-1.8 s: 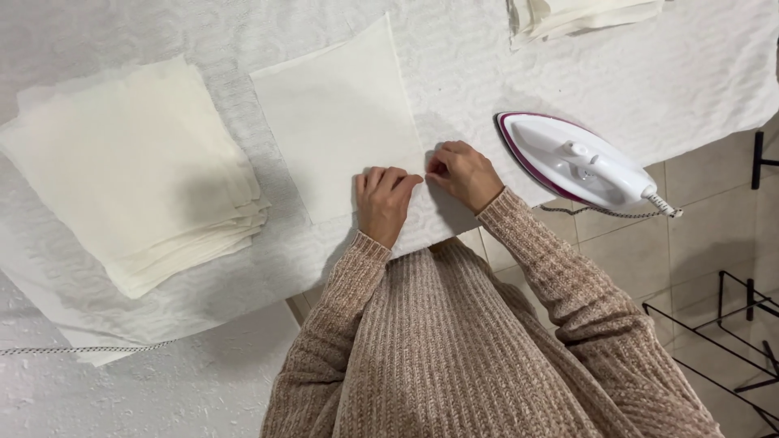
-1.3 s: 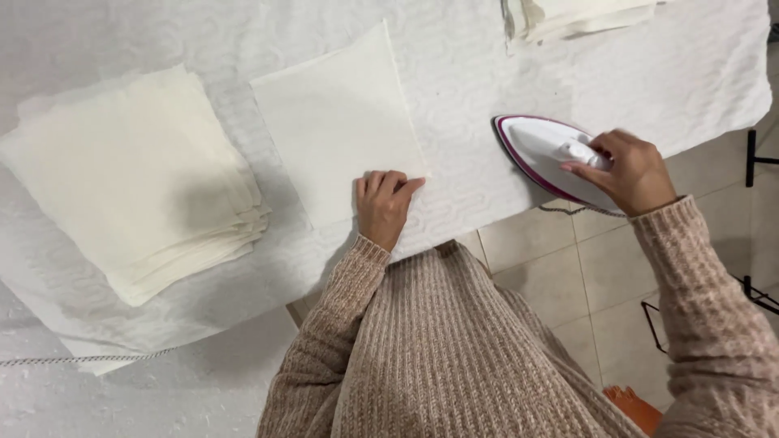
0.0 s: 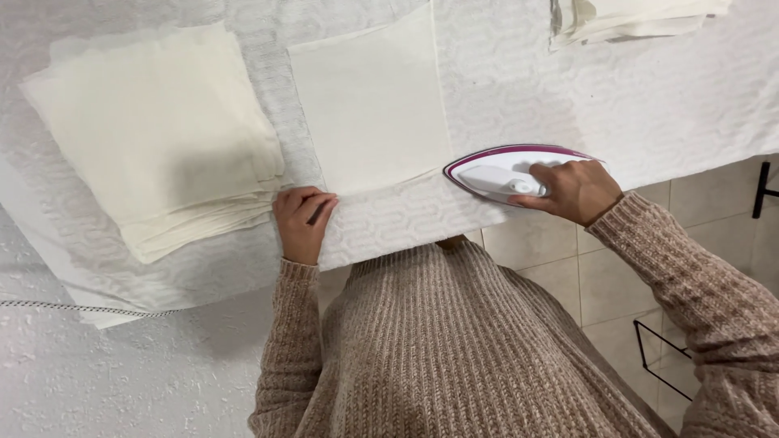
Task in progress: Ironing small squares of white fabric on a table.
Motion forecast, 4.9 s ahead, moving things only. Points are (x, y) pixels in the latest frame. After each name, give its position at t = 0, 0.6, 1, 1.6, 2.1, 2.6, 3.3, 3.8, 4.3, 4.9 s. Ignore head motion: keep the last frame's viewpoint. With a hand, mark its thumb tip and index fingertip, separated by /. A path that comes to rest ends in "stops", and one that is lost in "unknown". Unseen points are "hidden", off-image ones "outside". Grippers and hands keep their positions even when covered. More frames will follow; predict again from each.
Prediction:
white and magenta iron: (523, 176) (504, 179) (472, 182) (426, 192) (459, 189) (516, 187) (436, 191) (477, 180) (568, 167) (574, 101)
white fabric square: (370, 103) (374, 105) (378, 105) (388, 112) (388, 112) (388, 112) (388, 112) (388, 112) (384, 93) (378, 54)
left hand: (335, 197)/(332, 196) (337, 195)/(326, 201) (340, 196)/(329, 200) (330, 194)/(325, 187) (372, 224)/(365, 214) (364, 224)/(363, 217) (345, 223)/(336, 215) (339, 186)/(344, 162) (401, 38)/outside outside
right hand: (511, 197)/(538, 181) (494, 200)/(516, 181) (460, 205)/(480, 188) (413, 222)/(435, 201) (445, 214)/(467, 192) (505, 208)/(529, 192) (419, 218)/(445, 204) (462, 200)/(480, 177) (560, 163)/(599, 155) (410, 57)/(430, 27)

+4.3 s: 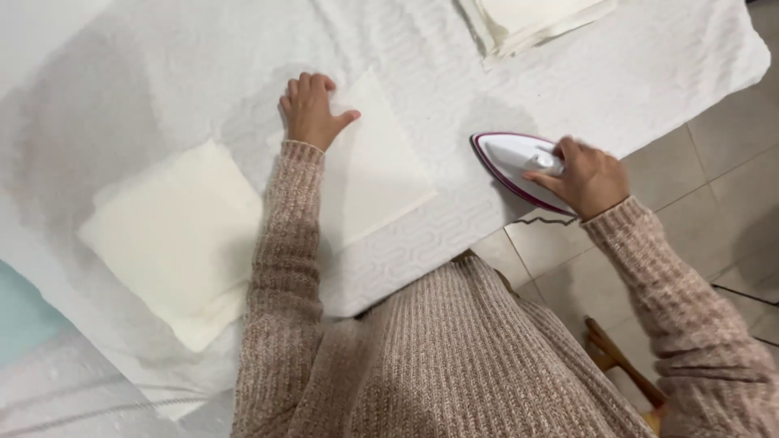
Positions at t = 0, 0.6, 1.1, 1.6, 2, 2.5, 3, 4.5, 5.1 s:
white and magenta iron: (537, 170) (515, 115) (515, 115) (515, 115) (544, 76) (519, 72) stops
white fabric square: (355, 161) (338, 134) outside outside stops
white fabric square: (177, 237) (177, 237) (177, 237) (177, 237) (177, 237) (177, 237) (129, 184) outside (368, 130)
left hand: (357, 111)/(332, 87) (343, 25)/(340, 15) outside outside (247, 134)/(237, 131) (224, 143)/(208, 145) (198, 112)/(175, 104) (227, 113)/(226, 120) (354, 221)/(359, 216)
right hand: (527, 169)/(561, 151) (364, 127)/(375, 97) outside (563, 58)/(558, 23) (572, 96)/(575, 57) (472, 81)/(473, 54) (348, 172)/(340, 160) (388, 26)/(376, 27) (460, 178)/(451, 179)

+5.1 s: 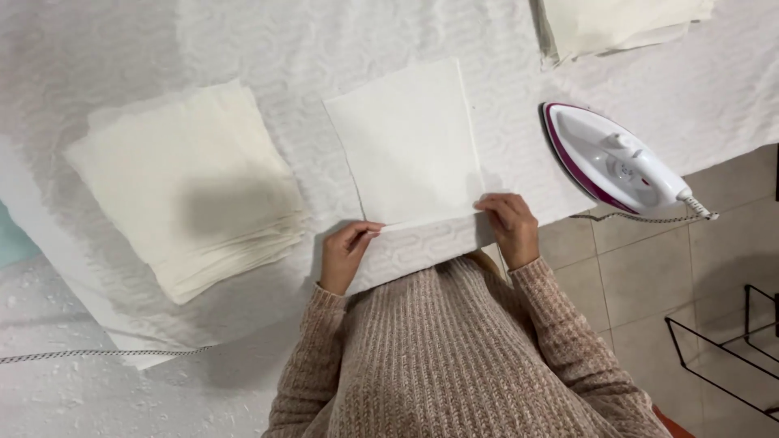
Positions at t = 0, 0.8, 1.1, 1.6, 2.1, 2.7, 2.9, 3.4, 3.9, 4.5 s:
white and magenta iron: (611, 161) (611, 161) (611, 161) (611, 161) (581, 158) (425, 124) (354, 131) (414, 123) (450, 160) (481, 178)
white fabric square: (409, 148) (405, 171) (407, 177) (404, 173) (390, 152) stops
left hand: (371, 231)/(377, 228) (349, 129)/(323, 96) (347, 128)/(336, 127) (334, 114)/(327, 115) (403, 159)/(398, 120) (321, 192)/(295, 160) (307, 191)/(279, 162) (307, 192)/(280, 163) (301, 184)/(275, 156) (408, 187)/(392, 153)
right hand: (488, 208)/(478, 208) (457, 122)/(472, 94) (437, 106)/(453, 91) (438, 96)/(447, 74) (587, 168)/(606, 152) (419, 123)/(441, 129) (340, 131)/(374, 124) (397, 117)/(424, 123) (430, 151)/(450, 161) (464, 169)/(481, 172)

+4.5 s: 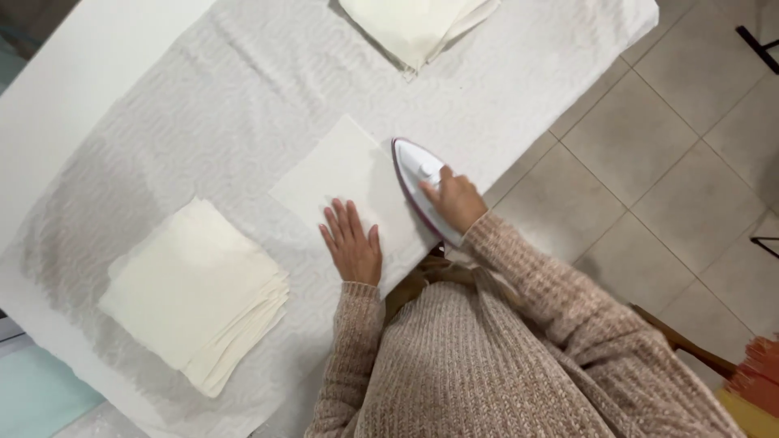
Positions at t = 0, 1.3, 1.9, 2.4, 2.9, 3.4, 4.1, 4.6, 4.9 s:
white and magenta iron: (426, 190) (489, 141) (489, 141) (489, 141) (489, 141) (489, 141) (489, 141) (489, 141) (446, 156)
white fabric square: (344, 192) (364, 201) (363, 205) (348, 201) (353, 205) (360, 211) (356, 207) (353, 212) (347, 209)
left hand: (375, 222)/(348, 200) (310, 191)/(297, 185) (354, 142)/(345, 139) (345, 141)/(349, 139) (349, 150)/(356, 149) (353, 155)/(360, 153) (347, 149)/(355, 145) (352, 151)/(352, 146) (344, 149)/(352, 145)
right hand: (415, 186)/(437, 180) (366, 132)/(356, 116) (365, 134)/(361, 123) (359, 134)/(358, 131) (362, 191)/(355, 194) (349, 188)/(339, 193) (367, 142)/(358, 143) (499, 141)/(513, 114) (445, 162)/(465, 165)

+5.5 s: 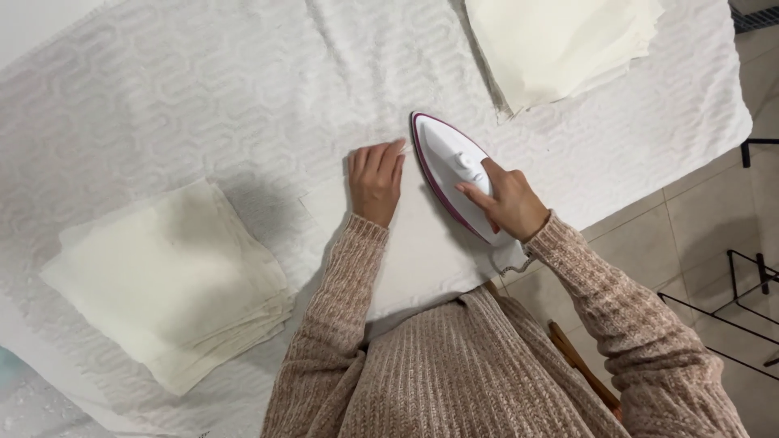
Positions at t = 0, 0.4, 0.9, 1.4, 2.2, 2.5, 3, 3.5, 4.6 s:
white and magenta iron: (459, 178) (458, 175) (452, 171) (433, 171) (464, 167) (487, 164) (482, 162) (465, 170) (484, 174)
left hand: (402, 149)/(405, 140) (385, 156)/(389, 154) (382, 158)/(386, 155) (380, 160)/(388, 152) (403, 149)/(400, 143) (403, 147)/(405, 144) (408, 144)/(408, 143) (408, 144)/(411, 142) (412, 139)/(410, 140)
right hand: (456, 186)/(477, 189) (453, 180)/(472, 186) (449, 176)/(468, 182) (435, 174)/(455, 179) (465, 172)/(482, 180) (483, 170)/(502, 179) (478, 170)/(496, 178) (465, 173)/(481, 181) (477, 181)/(493, 190)

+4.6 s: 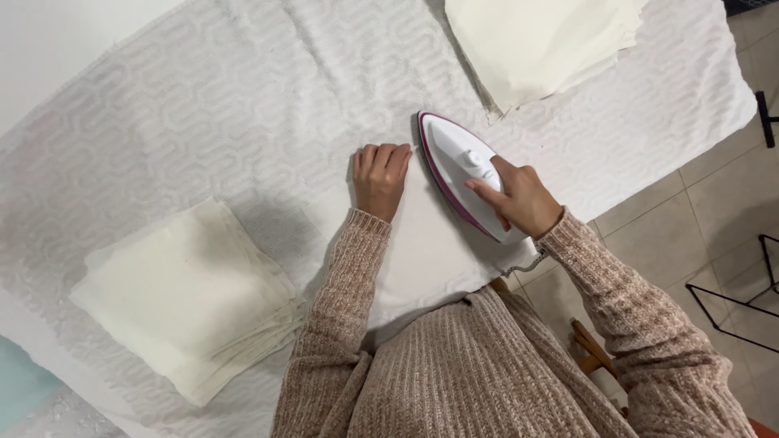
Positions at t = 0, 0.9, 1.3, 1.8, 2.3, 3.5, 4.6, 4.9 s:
white and magenta iron: (466, 175) (451, 175) (442, 173) (440, 171) (429, 174) (410, 182) (393, 189) (389, 189)
left hand: (406, 147)/(404, 148) (392, 158)/(396, 157) (388, 161)/(389, 158) (380, 169)/(387, 163) (374, 172)/(383, 164) (351, 185)/(354, 180) (348, 188)/(354, 184) (333, 195)/(337, 192)
right hand: (466, 183)/(485, 191) (453, 177)/(469, 184) (446, 174)/(462, 180) (444, 173)/(459, 179) (429, 179)/(444, 183) (410, 187)/(428, 192) (388, 195)/(410, 197) (387, 196)/(407, 198)

